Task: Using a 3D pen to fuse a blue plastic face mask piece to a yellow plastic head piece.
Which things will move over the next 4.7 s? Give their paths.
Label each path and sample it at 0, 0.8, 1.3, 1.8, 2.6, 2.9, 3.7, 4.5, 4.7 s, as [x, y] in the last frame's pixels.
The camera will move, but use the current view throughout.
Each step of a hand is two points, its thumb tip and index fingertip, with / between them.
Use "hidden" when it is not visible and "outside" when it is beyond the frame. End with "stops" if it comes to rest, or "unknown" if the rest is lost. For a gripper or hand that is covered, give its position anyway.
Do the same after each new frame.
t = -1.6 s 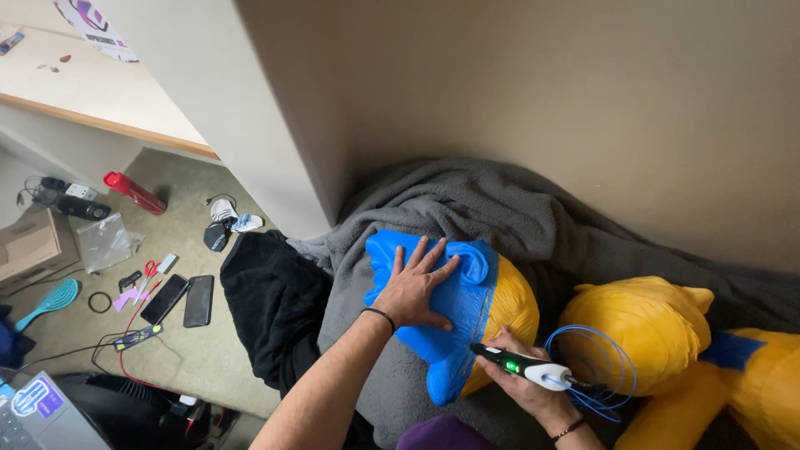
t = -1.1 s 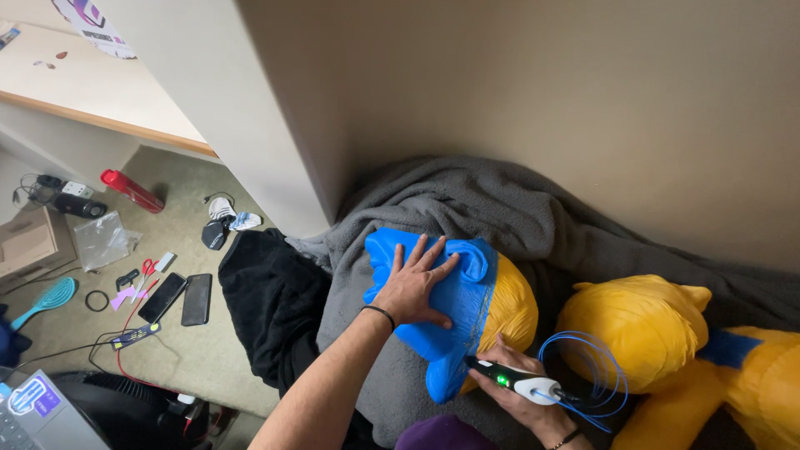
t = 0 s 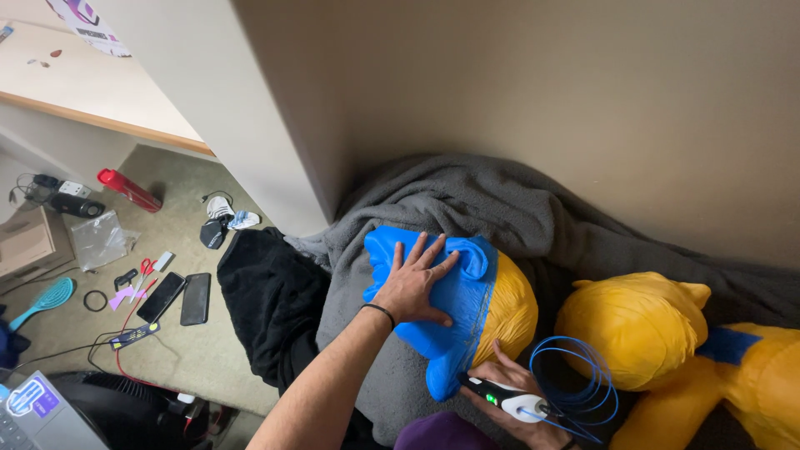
black and white 3D pen: [505, 397] [520, 372] [525, 360] [531, 343] [543, 306] [548, 306] [552, 295] [549, 319] [545, 323]
right hand: [465, 391]/[472, 376] [479, 356]/[489, 345] [482, 346]/[494, 333] [488, 330]/[501, 316] [500, 296]/[513, 287] [500, 299]/[513, 292] [506, 289]/[518, 285] [501, 316]/[511, 309] [498, 321]/[508, 314]

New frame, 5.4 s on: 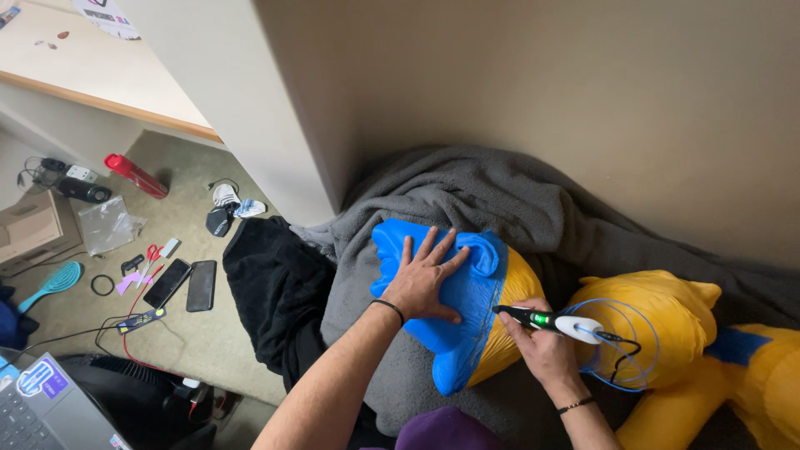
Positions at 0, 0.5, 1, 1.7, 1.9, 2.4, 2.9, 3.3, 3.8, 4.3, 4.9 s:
blue and yellow plastic head: [462, 305] [462, 304] [465, 307] [463, 307] [462, 308] [463, 307] [464, 306] [464, 306] [452, 321] [451, 334] [439, 333]
black and white 3D pen: [550, 321] [548, 320] [544, 345] [532, 360] [528, 367] [524, 379] [532, 363] [538, 356] [562, 347] [555, 408] [563, 402]
left hand: [452, 328]/[469, 248] [453, 327]/[469, 248] [454, 327]/[469, 248] [453, 327]/[469, 248] [453, 326]/[468, 248] [453, 327]/[468, 248] [453, 326]/[469, 247] [453, 328]/[469, 248] [422, 330]/[435, 267] [420, 325]/[430, 280] [393, 383]/[397, 375]
right hand: [502, 318]/[513, 309] [504, 313]/[517, 304] [497, 337]/[508, 328] [487, 353]/[499, 344] [484, 360]/[495, 350] [480, 371]/[491, 361] [489, 350]/[499, 344] [492, 342]/[504, 333] [519, 345]/[516, 342] [517, 403]/[521, 391] [529, 405]/[523, 373]

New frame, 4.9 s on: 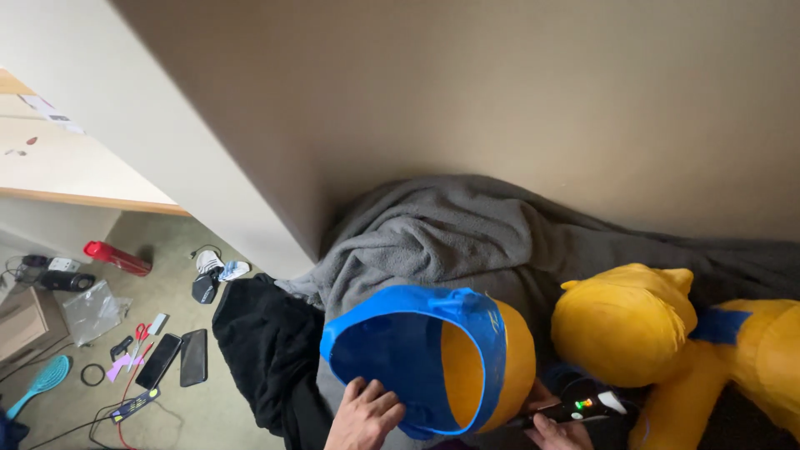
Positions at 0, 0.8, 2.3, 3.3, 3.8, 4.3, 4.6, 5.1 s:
blue and yellow plastic head: [431, 360] [407, 380] [416, 360] [446, 428] [454, 442] stops
black and white 3D pen: [572, 410] [566, 422] [540, 302] [568, 422] [572, 444] [573, 440] [580, 439] [579, 432]
left hand: [393, 419]/[396, 410] [320, 402]/[357, 382] [329, 371]/[341, 354] outside outside outside outside outside
right hand: [539, 419]/[529, 386] [535, 448]/[526, 439] [489, 322]/[493, 310] [507, 428]/[516, 406] [515, 441]/[523, 418] [517, 446]/[524, 424] [522, 441]/[530, 418] [525, 443]/[531, 421]

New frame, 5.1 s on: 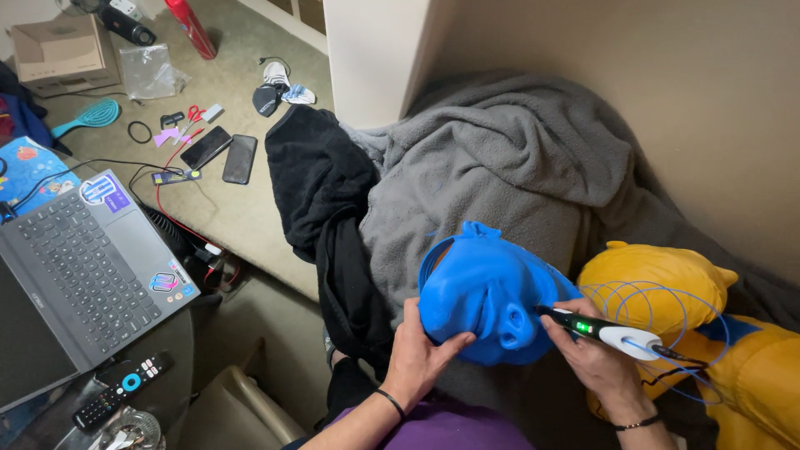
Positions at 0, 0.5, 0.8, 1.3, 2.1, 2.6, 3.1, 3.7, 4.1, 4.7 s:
blue and yellow plastic head: [496, 296] [498, 296] [497, 296] [497, 296] [498, 298] [501, 298] [501, 296] [500, 298] [511, 286] [520, 276]
black and white 3D pen: [599, 330] [605, 332] [606, 328] [604, 329] [606, 334] [612, 336] [619, 332] [621, 328] [626, 357] [603, 350]
left hand: [470, 336]/[431, 304] [472, 337]/[433, 305] [472, 337]/[434, 304] [473, 336]/[434, 302] [474, 337]/[435, 302] [476, 338]/[435, 302] [477, 338]/[436, 301] [474, 336]/[434, 300] [478, 308]/[437, 279] [502, 292]/[455, 262]
right hand: [544, 323]/[556, 311] [548, 324]/[560, 312] [548, 323]/[561, 310] [547, 324]/[560, 312] [550, 323]/[562, 312] [553, 325]/[567, 314] [558, 319]/[571, 308] [558, 323]/[568, 314] [564, 339]/[576, 330] [553, 325]/[572, 312]

